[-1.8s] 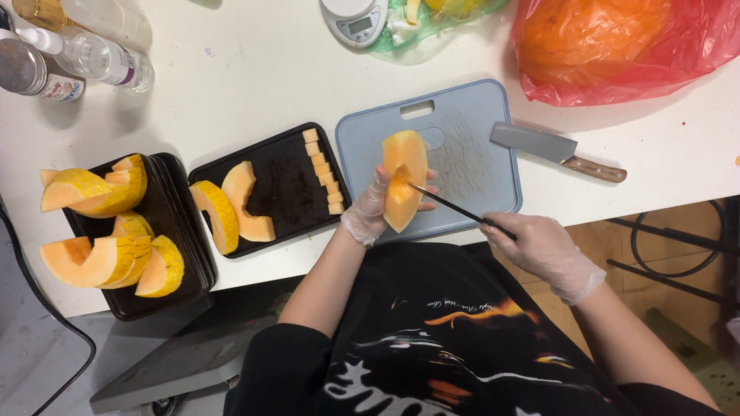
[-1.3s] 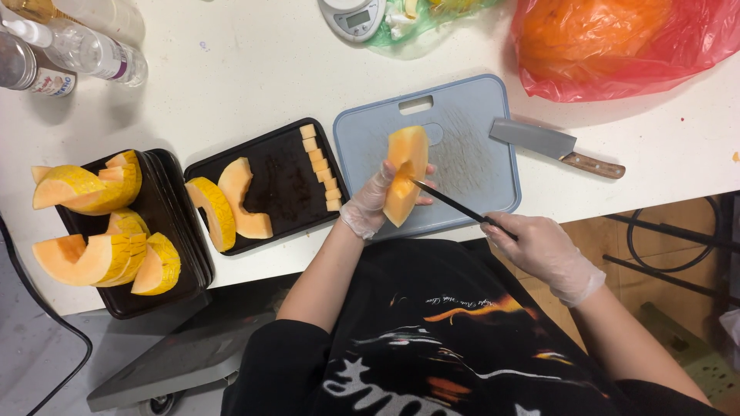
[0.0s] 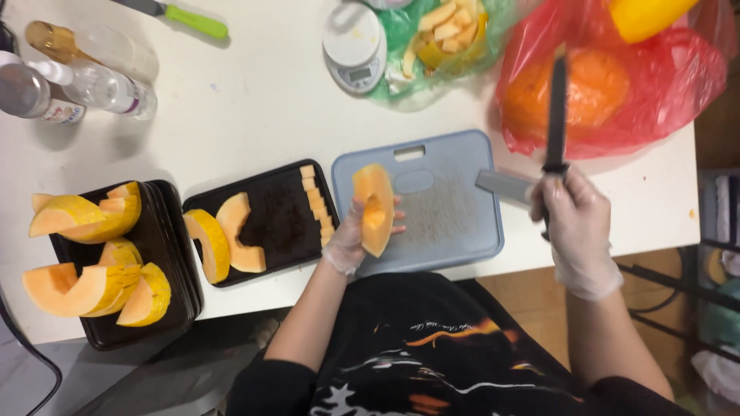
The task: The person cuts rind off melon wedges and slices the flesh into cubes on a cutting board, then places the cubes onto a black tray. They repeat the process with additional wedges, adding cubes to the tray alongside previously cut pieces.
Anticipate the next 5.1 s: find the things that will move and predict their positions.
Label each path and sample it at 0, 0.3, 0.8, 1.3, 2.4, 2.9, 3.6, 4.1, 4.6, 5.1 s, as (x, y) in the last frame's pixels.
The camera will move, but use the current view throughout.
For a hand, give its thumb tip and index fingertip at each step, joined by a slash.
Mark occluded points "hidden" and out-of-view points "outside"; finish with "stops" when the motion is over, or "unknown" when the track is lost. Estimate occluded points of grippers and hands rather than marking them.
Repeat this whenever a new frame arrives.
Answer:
black-handled knife: (556, 148) (489, 94) (470, 194) (471, 213) (477, 143) (475, 198) (479, 230) (475, 230) (478, 234) (484, 238)
melon wedge: (373, 209) (364, 217) (393, 209) (436, 218) (437, 186) (427, 194) (438, 215) (438, 221) (440, 225) (441, 229)
left hand: (355, 199)/(390, 191) (343, 211)/(377, 198) (394, 206)/(414, 192) (432, 241)/(438, 195) (429, 196)/(407, 167) (440, 219)/(422, 175) (447, 246)/(437, 196) (447, 252)/(436, 202) stops
right hand: (546, 184)/(533, 184) (485, 110)/(492, 89) (479, 203)/(457, 211) (466, 248)/(475, 210) (460, 189)/(465, 166) (485, 211)/(470, 189) (493, 246)/(479, 213) (493, 245)/(475, 213) (494, 248)/(473, 215) (500, 250)/(483, 216)

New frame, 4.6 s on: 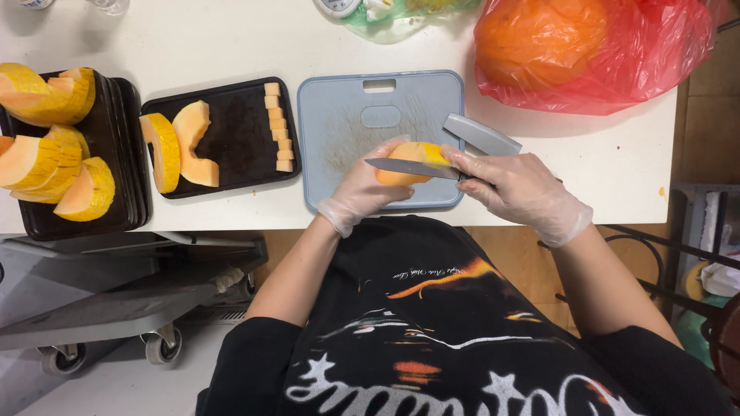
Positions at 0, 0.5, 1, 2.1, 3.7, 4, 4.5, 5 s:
black-handled knife: (445, 172) (450, 175) (451, 169) (450, 186) hidden (381, 163) (383, 182) (379, 172)
melon wedge: (410, 164) (410, 165) (401, 160) (417, 189) (372, 112) (366, 142) (364, 159) (354, 158)
left hand: (411, 194)/(407, 142) (410, 194)/(407, 139) (402, 190)/(400, 135) (406, 216)/(422, 154) (347, 89)/(370, 75) (344, 121)/(363, 112) (342, 133)/(346, 120) (337, 129)/(337, 113)
right hand: (461, 188)/(442, 150) (465, 190)/(451, 151) (464, 188)/(447, 153) (471, 200)/(447, 165) unknown

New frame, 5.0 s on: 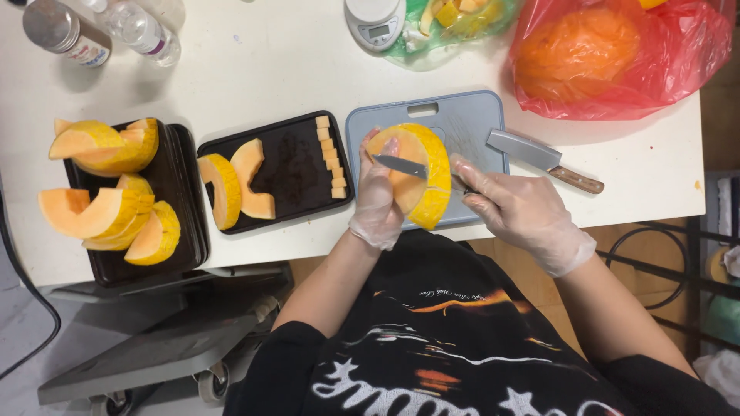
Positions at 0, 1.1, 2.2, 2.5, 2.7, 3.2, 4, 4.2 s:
melon wedge: (408, 169) (407, 175) (419, 197) (422, 192) (415, 188) (423, 202) (410, 209) (408, 210)
left hand: (394, 143)/(385, 129) (403, 146)/(396, 121) (419, 169)/(419, 130) (421, 171)/(432, 163) (417, 172)/(430, 159) (427, 190)/(438, 176) (414, 204)/(428, 189) (411, 204)/(423, 185)
right hand: (465, 200)/(455, 161) (461, 194)/(450, 152) (458, 193)/(443, 150) (459, 195)/(444, 154) (463, 198)/(452, 156) (467, 197)/(451, 154) (466, 194)/(444, 154) (461, 191)/(438, 156)

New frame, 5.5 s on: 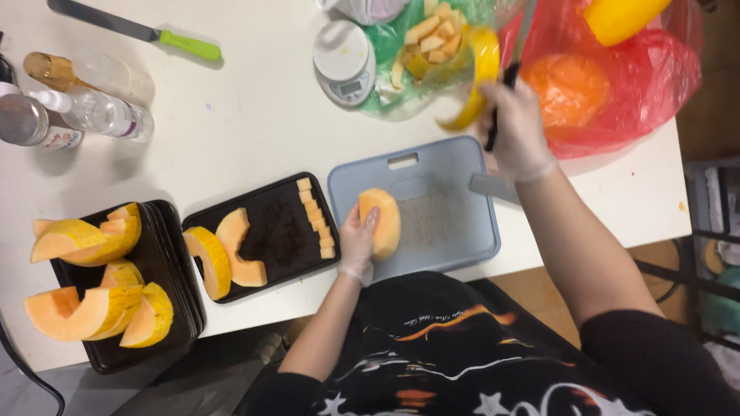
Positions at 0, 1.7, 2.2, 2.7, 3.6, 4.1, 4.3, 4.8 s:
black-handled knife: (515, 62) hidden hidden (351, 183) (497, 225) (498, 225) (502, 230) (498, 223)
melon wedge: (380, 223) hidden hidden (393, 207) (397, 204) (417, 208) (416, 218) (431, 235)
yellow melon rind strip: (480, 79) (421, 61) (421, 61) (421, 61) (421, 61) hidden hidden hidden

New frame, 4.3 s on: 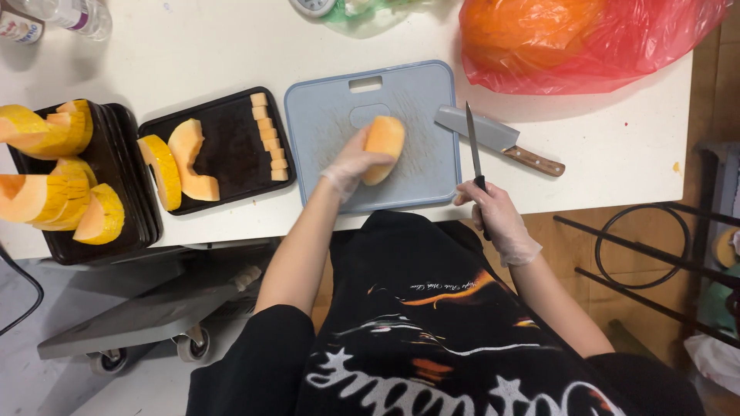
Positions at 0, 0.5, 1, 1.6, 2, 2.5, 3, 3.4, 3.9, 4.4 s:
black-handled knife: (478, 171) (474, 163) (429, 179) (414, 199) (415, 200) (424, 227) (396, 201) (394, 204) (405, 226) (447, 210)
melon wedge: (383, 149) (390, 163) (393, 157) (395, 164) (396, 165) (399, 162) (395, 162) (396, 162) (398, 160) (405, 157)
left hand: (396, 157)/(380, 120) (375, 147)/(405, 144) (391, 166)/(378, 137) (390, 191)/(377, 145) (393, 190)/(379, 145) (396, 185)/(381, 138) (374, 192)/(368, 155) (376, 190)/(370, 158) (381, 186)/(372, 151) (394, 180)/(396, 135)
right hand: (467, 186)/(458, 193) (465, 179)/(455, 185) (433, 192)/(427, 208) (417, 209)/(413, 224) (416, 210)/(415, 224) (431, 242)/(432, 259) (397, 212)/(396, 225) (394, 213)/(393, 222) (406, 239)/(411, 253) (454, 223)/(456, 253)

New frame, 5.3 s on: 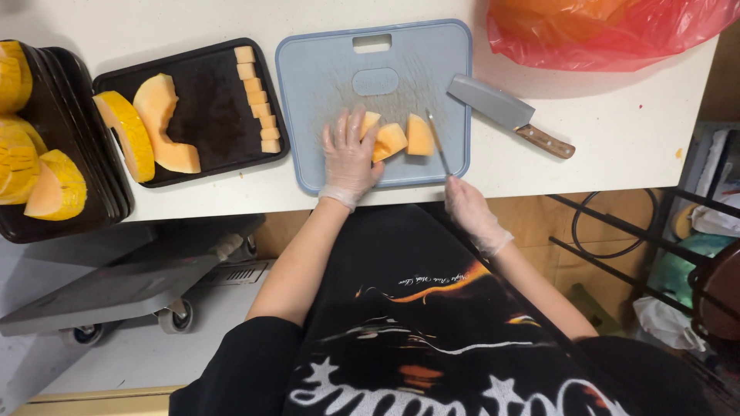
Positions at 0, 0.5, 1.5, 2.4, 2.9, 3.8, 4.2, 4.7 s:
black-handled knife: (446, 168) (404, 180) (422, 212) (404, 111) (463, 119) (428, 181) stops
large tapered melon chunk: (420, 136) (420, 136) (420, 136) (415, 138) (431, 74) stops
rectangular melon chunk: (392, 139) (400, 142) (400, 142) (366, 119) (414, 130) (420, 141) stops
small tapered melon chunk: (368, 122) (353, 104) stops
square melon chunk: hidden (380, 148) (380, 139) (370, 135) (364, 132) stops
left hand: (380, 164)/(377, 125) (379, 169)/(368, 133) (377, 158)/(372, 121) (362, 116)/(370, 109) (426, 134)/(412, 113) (416, 162)/(412, 130) stops
right hand: (450, 179)/(448, 202) (410, 194)/(407, 210) (426, 223)/(429, 237) (404, 150)/(421, 116) (468, 126)/(463, 139) (433, 192)/(425, 207) stops

